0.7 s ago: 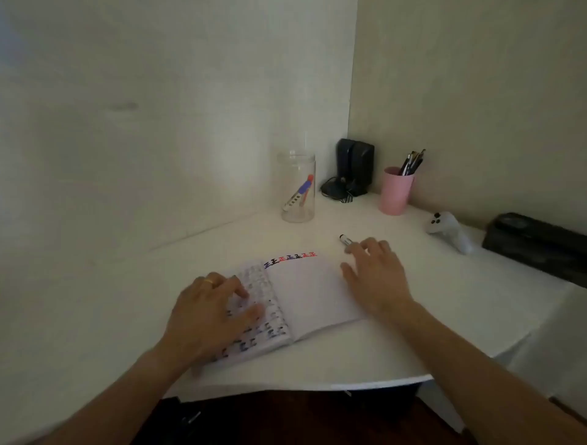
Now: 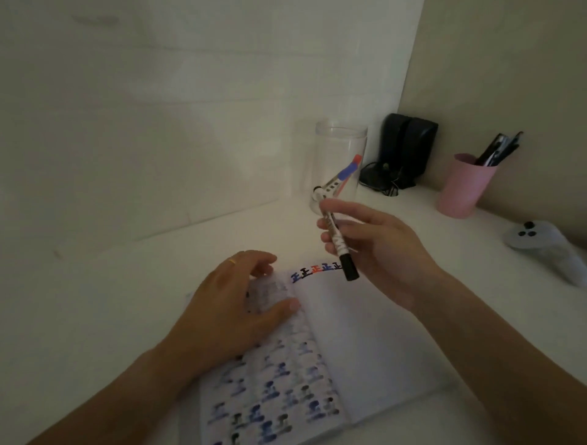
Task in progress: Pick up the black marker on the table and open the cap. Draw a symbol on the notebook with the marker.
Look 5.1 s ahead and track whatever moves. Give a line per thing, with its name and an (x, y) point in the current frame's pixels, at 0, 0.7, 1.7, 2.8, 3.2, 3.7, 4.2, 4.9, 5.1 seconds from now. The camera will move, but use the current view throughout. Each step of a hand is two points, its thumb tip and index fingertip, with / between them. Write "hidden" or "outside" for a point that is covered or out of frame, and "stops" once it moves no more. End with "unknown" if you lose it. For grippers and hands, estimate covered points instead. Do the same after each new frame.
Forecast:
black whiteboard marker: (336, 235) (320, 244) (340, 235) (349, 232) (351, 253) (350, 255) (354, 254) (354, 253) (368, 239)
black marker cap: (349, 267) (358, 219) (283, 267) (266, 264) (268, 280) stops
left hand: (299, 303)/(281, 257) (295, 267)/(283, 280) (301, 261)/(290, 277) (277, 261)/(286, 269) (283, 282)/(296, 267) (281, 282)/(296, 269) stops
right hand: (344, 236)/(320, 212) (306, 247)/(292, 258) (320, 238)/(307, 252) (321, 244)/(319, 247) (317, 271)/(317, 271) (317, 272)/(317, 272) (318, 269)/(318, 271) (319, 273)/(322, 275) (329, 244)/(329, 241)

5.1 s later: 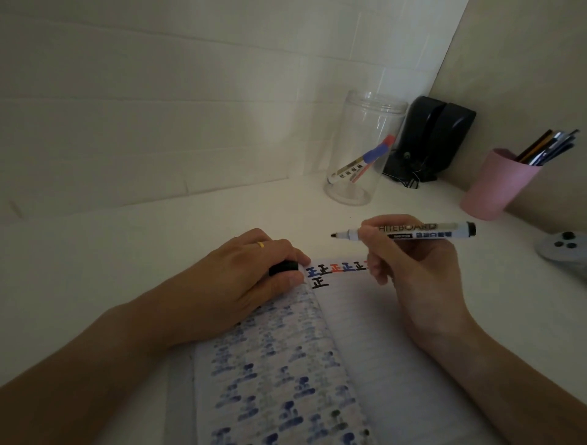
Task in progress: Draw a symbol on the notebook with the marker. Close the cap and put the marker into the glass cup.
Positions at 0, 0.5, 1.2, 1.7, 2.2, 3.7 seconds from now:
black whiteboard marker: (404, 232) (375, 234) (357, 240) (358, 256) (337, 254) (370, 146)
black marker cap: (283, 268) (270, 230) (290, 242) (289, 237) (288, 231) hidden
left hand: (300, 270)/(314, 257) (272, 233)/(277, 242) (294, 248)/(300, 240) (300, 241)/(292, 268) (300, 235)/(305, 219) (281, 227)/(296, 199)
right hand: (362, 234)/(361, 230) (379, 231)/(366, 226) (371, 245)/(352, 233) (365, 258)/(344, 245) (354, 258)/(347, 259) (400, 89)/(391, 88)

